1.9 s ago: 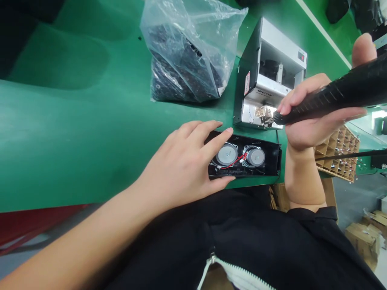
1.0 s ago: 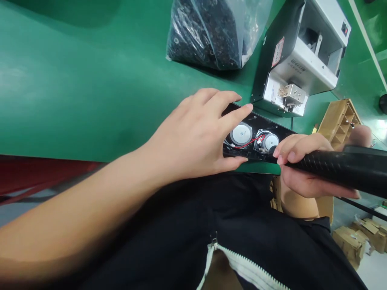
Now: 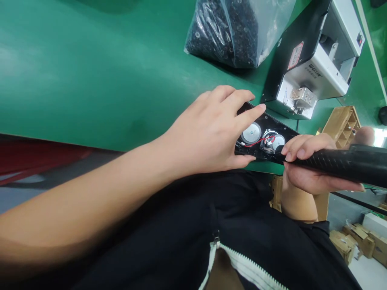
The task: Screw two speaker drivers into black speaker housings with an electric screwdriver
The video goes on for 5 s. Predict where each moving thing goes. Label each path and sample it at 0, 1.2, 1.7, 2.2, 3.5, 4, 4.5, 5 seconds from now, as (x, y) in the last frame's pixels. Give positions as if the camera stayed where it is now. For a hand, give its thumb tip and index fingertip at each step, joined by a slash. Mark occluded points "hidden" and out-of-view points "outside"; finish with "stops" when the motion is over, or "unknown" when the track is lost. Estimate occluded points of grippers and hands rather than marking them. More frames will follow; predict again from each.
black electric screwdriver: (345, 164) (377, 197) (380, 204) (369, 178) (359, 172) (359, 171) (351, 210) (346, 218)
left hand: (248, 152)/(263, 113) (256, 159)/(253, 170) (259, 155)/(245, 170) (236, 149)/(249, 102) (238, 149)/(251, 103) (241, 150)/(251, 102) (239, 151)/(251, 105) (237, 151)/(250, 106)
right hand: (367, 214)/(367, 136) outside outside outside outside (373, 206)/(385, 146) (305, 203)/(350, 178) (274, 196)/(338, 183)

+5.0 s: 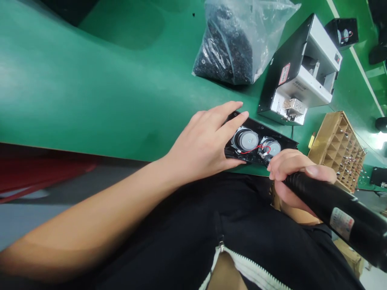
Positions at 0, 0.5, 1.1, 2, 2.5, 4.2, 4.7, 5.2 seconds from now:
black electric screwdriver: (330, 205) outside (386, 95) outside (370, 126) hidden outside outside
black speaker housing with two drivers: (257, 143) (263, 145) (264, 146) (261, 146) (260, 147) (262, 146) stops
left hand: (237, 156)/(248, 115) (244, 155)/(259, 123) (255, 150)/(250, 146) (253, 142)/(253, 139) (255, 144)/(254, 140) stops
right hand: (271, 194)/(317, 173) outside (363, 132)/(380, 58) outside outside/(356, 108) unknown

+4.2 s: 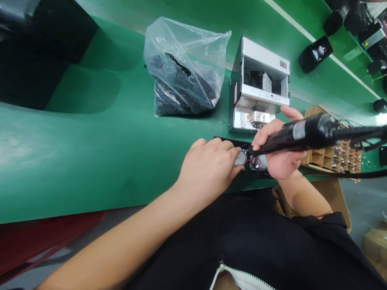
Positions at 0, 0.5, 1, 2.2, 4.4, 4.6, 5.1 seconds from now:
black electric screwdriver: hidden (336, 100) (323, 102) (303, 175) (307, 96) (300, 133) (271, 132)
left hand: (238, 164)/(236, 158) (236, 164)/(235, 161) (237, 164)/(236, 159) (238, 164)/(236, 159) (240, 179)/(226, 133) (240, 177)/(227, 134) (244, 179)/(228, 135)

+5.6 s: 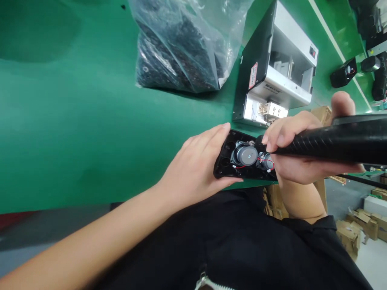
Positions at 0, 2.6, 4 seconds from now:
black electric screwdriver: (339, 142) (357, 96) (299, 170)
right hand: (374, 176)/(344, 96) outside/(358, 37) (335, 210)/(300, 125)

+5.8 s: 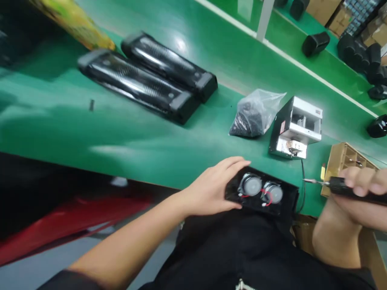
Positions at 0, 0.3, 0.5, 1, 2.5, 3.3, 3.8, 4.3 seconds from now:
black electric screwdriver: (360, 190) (360, 166) (338, 158) (333, 159) (338, 145) stops
black speaker housing with two drivers: (261, 190) (273, 120) (289, 24) (280, 58) (309, 80) stops
black speaker housing: (138, 85) (138, 85) (138, 85) (138, 85) (247, 174) (279, 176) stops
round speaker driver with red wire: hidden hidden hidden hidden hidden (346, 158) (369, 157) (322, 178)
right hand: outside (385, 176)/(355, 154) (345, 167)/(323, 150) (335, 173)/(315, 154) (267, 200)/(280, 163) (342, 158)/(344, 152) (368, 158)/(368, 154) (357, 163)/(359, 158)

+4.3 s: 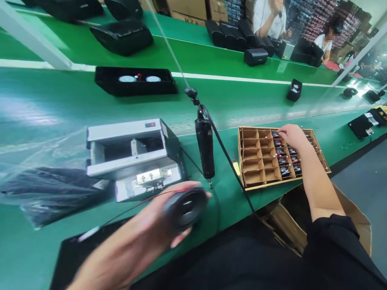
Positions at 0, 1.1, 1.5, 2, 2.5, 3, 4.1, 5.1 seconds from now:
round speaker driver with red wire: (186, 208) (150, 236) (147, 242) (97, 268) (110, 258) (123, 254) (118, 254) (124, 253)
round speaker driver with red wire: (278, 135) (309, 138) (233, 225) (130, 274) (175, 230) stops
left hand: (162, 206)/(196, 189) (133, 252)/(153, 231) (131, 258)/(147, 240) outside/(165, 231) (91, 276)/(130, 249) (111, 266)/(134, 248) (102, 271)/(132, 255) (118, 265)/(134, 247)
right hand: (270, 138)/(272, 131) (323, 140)/(304, 126) (239, 216)/(230, 212) outside/(112, 270) (185, 235)/(167, 226) (182, 236)/(182, 228) (177, 243)/(174, 227) (177, 241)/(173, 226)

